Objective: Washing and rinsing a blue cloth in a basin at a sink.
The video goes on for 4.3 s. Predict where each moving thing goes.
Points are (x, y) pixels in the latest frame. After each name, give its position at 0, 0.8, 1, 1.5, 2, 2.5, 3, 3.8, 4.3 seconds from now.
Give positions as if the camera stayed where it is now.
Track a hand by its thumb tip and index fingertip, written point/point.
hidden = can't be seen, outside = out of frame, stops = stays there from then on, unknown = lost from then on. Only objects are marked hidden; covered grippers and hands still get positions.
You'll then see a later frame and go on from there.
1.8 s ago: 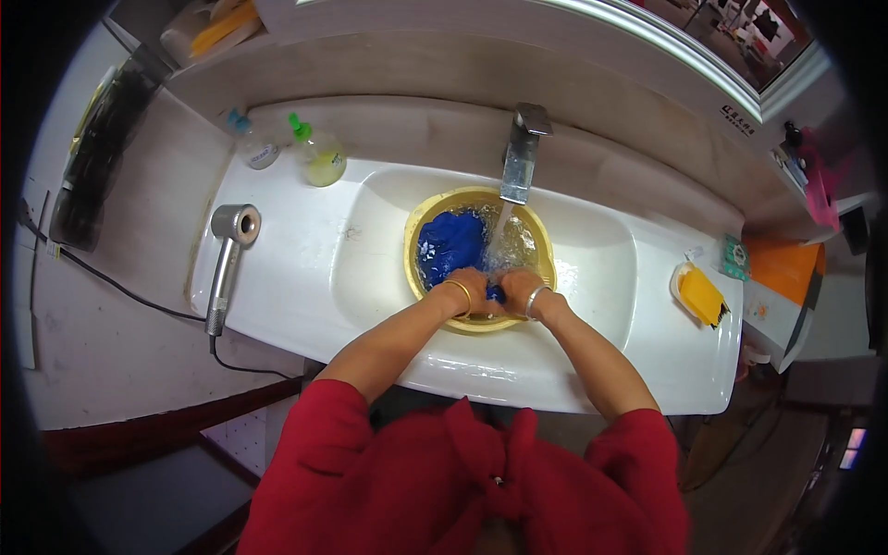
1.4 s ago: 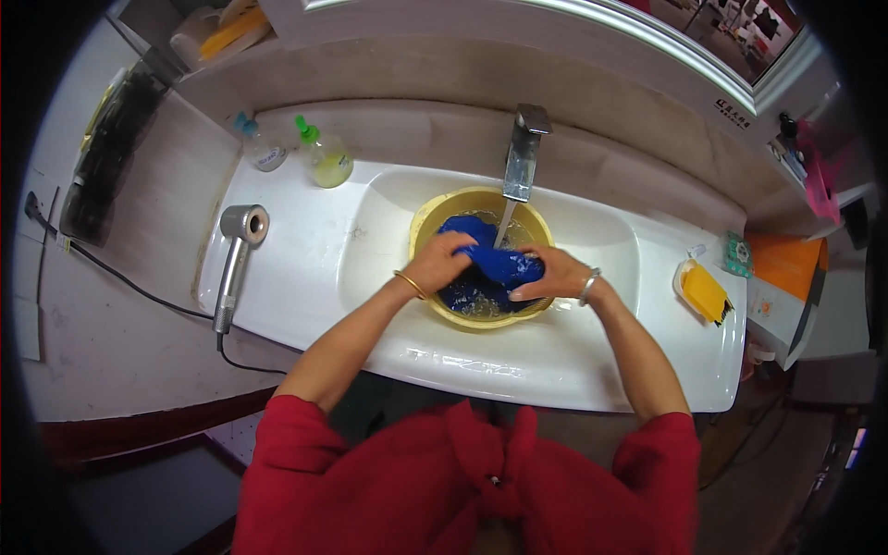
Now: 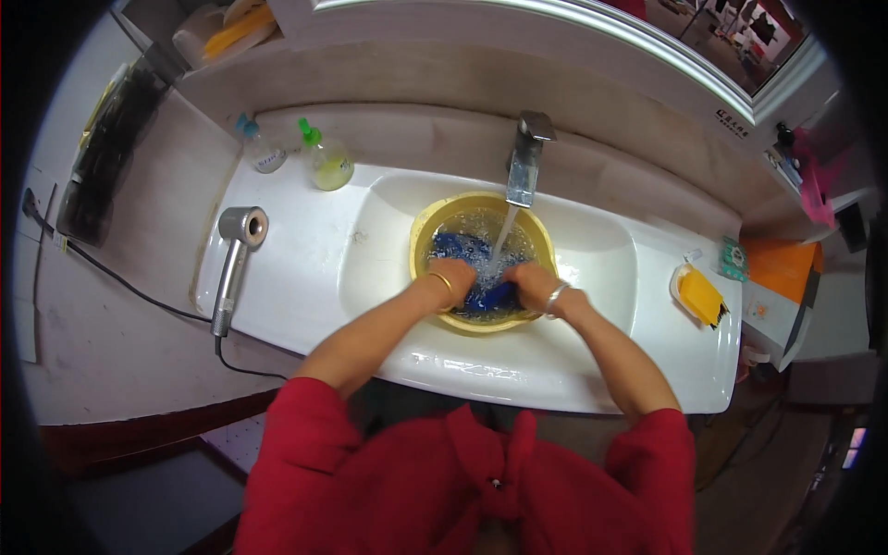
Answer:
blue cloth: (480, 275) (594, 146) (494, 262) (484, 274) (595, 124) (499, 275) (527, 266) (505, 271) (516, 271)

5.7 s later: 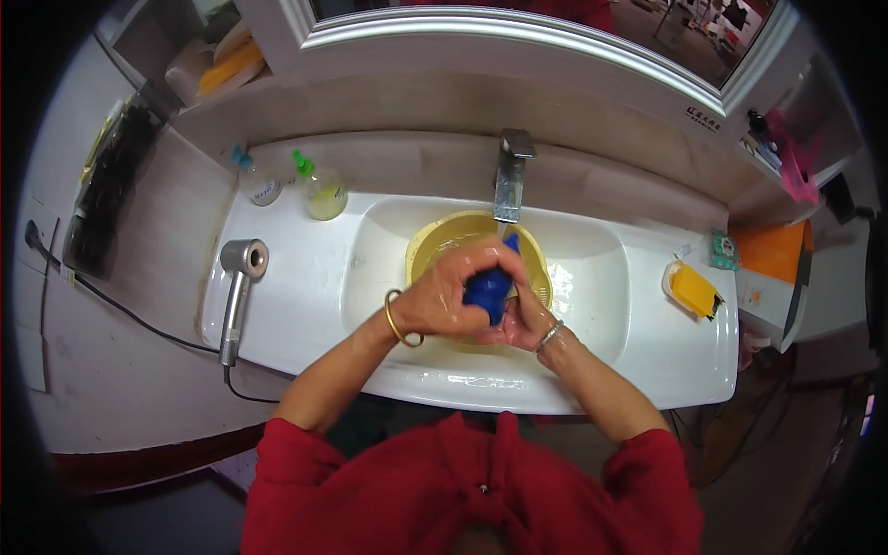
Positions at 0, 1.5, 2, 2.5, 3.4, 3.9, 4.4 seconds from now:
blue cloth: (490, 289) (483, 277) (456, 296) (469, 283) (465, 290) (457, 303) (466, 297)
left hand: (485, 312)/(513, 282) (442, 251)/(474, 250) (469, 259)/(459, 254) (485, 271)/(470, 250) (447, 267)/(461, 265) (468, 277)/(481, 291) (438, 281)/(441, 275)
right hand: (514, 265)/(472, 299) (525, 284)/(487, 263) (449, 312)/(446, 307) (473, 300)/(460, 276) (468, 279)/(477, 260) (448, 302)/(462, 293) (474, 282)/(482, 269)

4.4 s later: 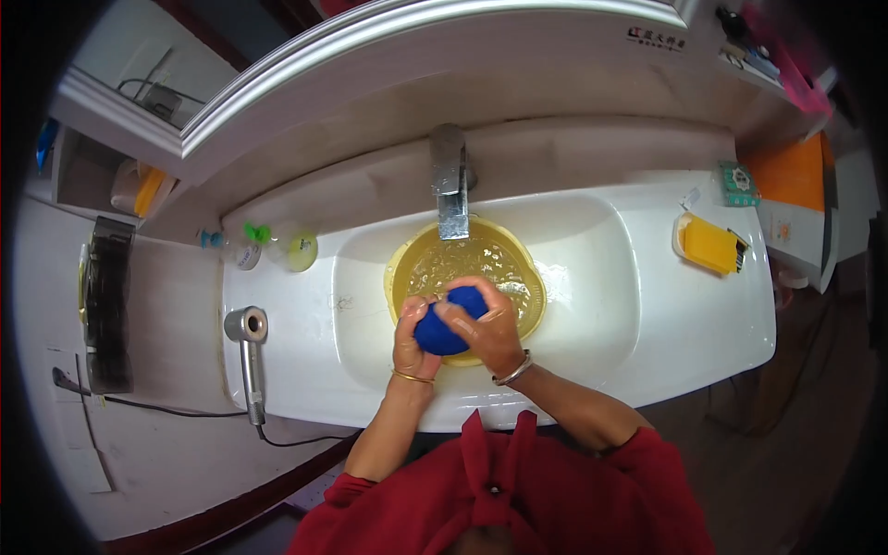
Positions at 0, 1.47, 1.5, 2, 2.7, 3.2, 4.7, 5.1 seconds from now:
blue cloth: (447, 322) (463, 334) (462, 335) (461, 341) (437, 313) (398, 401) (597, 297) (623, 325)
left hand: (419, 308)/(422, 300) (489, 337)/(464, 328) (489, 338)/(466, 328) (490, 337)/(463, 327) (410, 282)/(401, 278) (355, 338)/(387, 337) (417, 307)/(400, 301) (420, 292)/(403, 289)
right hand: (445, 310)/(453, 293) (441, 407)/(442, 397) (442, 406)/(442, 395) (445, 402)/(445, 393) (448, 313)/(459, 253) (395, 419)/(373, 371) (595, 266)/(594, 254) (627, 293)/(630, 281)

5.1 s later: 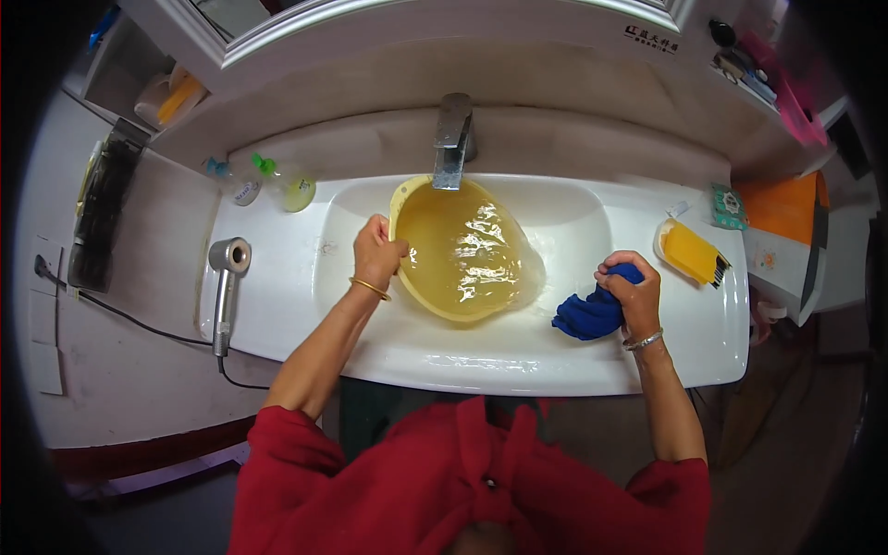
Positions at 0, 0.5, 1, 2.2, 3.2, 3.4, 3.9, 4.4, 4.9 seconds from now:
blue cloth: (595, 308) (571, 302) (514, 243) (471, 168) (589, 321) (581, 322) (573, 336) (578, 344) (602, 333)
yellow plastic basin: (459, 250) (378, 232) (335, 209) (456, 257) (467, 262) (466, 262) (461, 268) (489, 250) (523, 243)
left hand: (405, 247)/(389, 240) (342, 243)/(338, 239) (309, 270)/(310, 275) (395, 283)/(383, 270) (413, 289)/(404, 275) (415, 290)/(406, 274) (412, 295)/(401, 279) (419, 261)/(418, 244) (422, 231)/(419, 238)
right hand: (603, 278)/(607, 266) (573, 269)/(575, 254) (519, 192)/(495, 170) (491, 107)/(477, 113) (623, 286)/(592, 250) (613, 288)/(583, 254) (601, 299)/(573, 271) (594, 270)/(572, 276) (610, 272)/(599, 266)

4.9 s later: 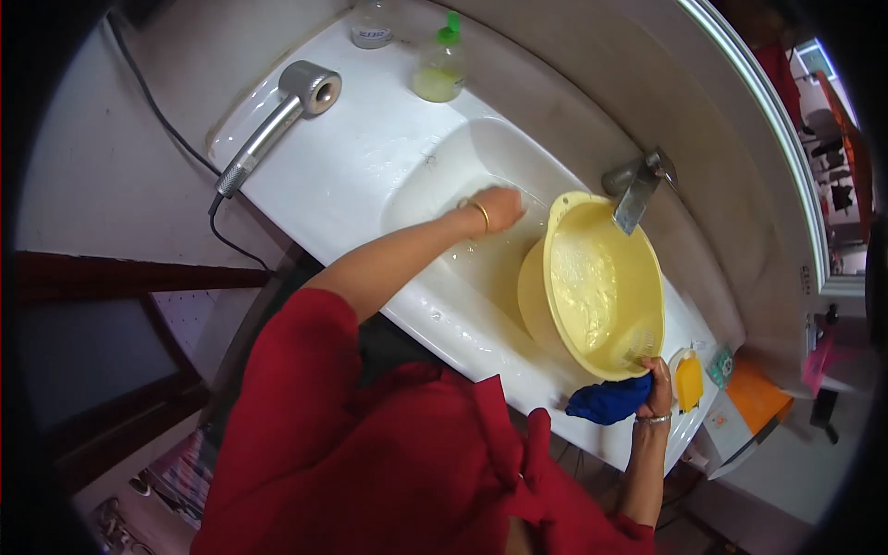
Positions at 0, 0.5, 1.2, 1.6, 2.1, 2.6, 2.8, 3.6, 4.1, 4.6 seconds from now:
blue cloth: (609, 400) (604, 413) (591, 393) (588, 385) (598, 387) (589, 390) (591, 386) (595, 353) (552, 339) (565, 291)
yellow plastic basin: (594, 287) (598, 309) (569, 293) (556, 287) (544, 271) (542, 265) (542, 263) (554, 263) stops
left hand: (526, 213)/(515, 215) (548, 266)/(549, 259) (517, 206)/(506, 222) (503, 268)/(506, 236) (487, 252)/(488, 225) (491, 247)/(494, 219) (490, 244)/(492, 216) (569, 332)/(567, 350) (539, 329)/(545, 302) (541, 262)/(547, 243)
right hand: (647, 362)/(639, 350) (643, 381)/(638, 364) (624, 358)/(618, 343) (619, 345)/(609, 334) (630, 346)/(616, 343) (620, 348)/(605, 343) (625, 344)/(610, 338) (655, 320)/(634, 313) (582, 350)/(576, 337) (592, 315)/(621, 288)

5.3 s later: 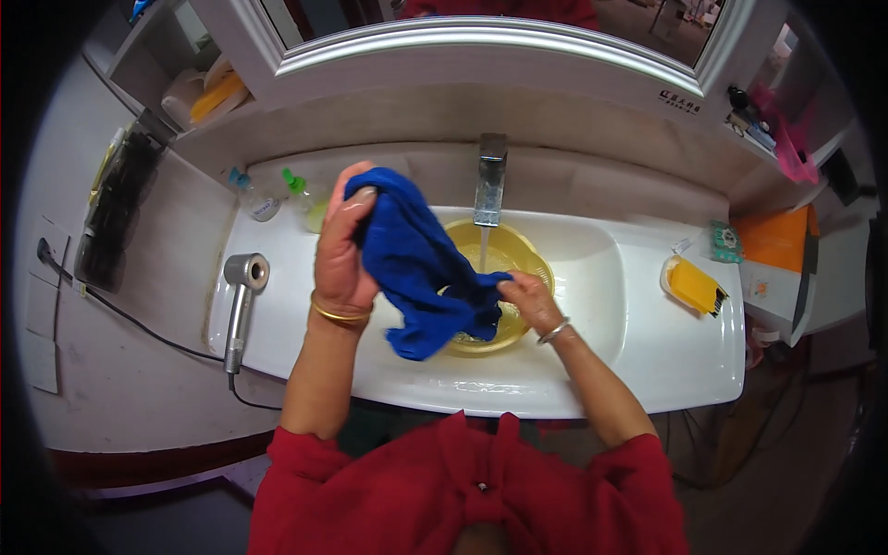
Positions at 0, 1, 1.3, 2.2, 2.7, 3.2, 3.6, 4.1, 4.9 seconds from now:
blue cloth: (419, 266) (393, 246) (416, 286) (482, 348) (476, 332) (469, 302) (450, 301) (448, 299) (444, 292)
left hand: (363, 194)/(368, 171) (291, 234)/(302, 205) (378, 257)/(390, 209) (391, 354)/(585, 380) (399, 445)/(458, 286) (458, 317)/(462, 277) (462, 340)/(482, 292) (460, 333)/(471, 309) (461, 325)/(469, 312)
right hand: (498, 286)/(493, 286) (547, 190)/(535, 193) (510, 289)/(498, 257) (487, 372)/(479, 340) (512, 307)/(509, 298) (480, 318)/(485, 272) (479, 344)/(478, 309) (481, 335)/(481, 306) (488, 340)/(489, 328)

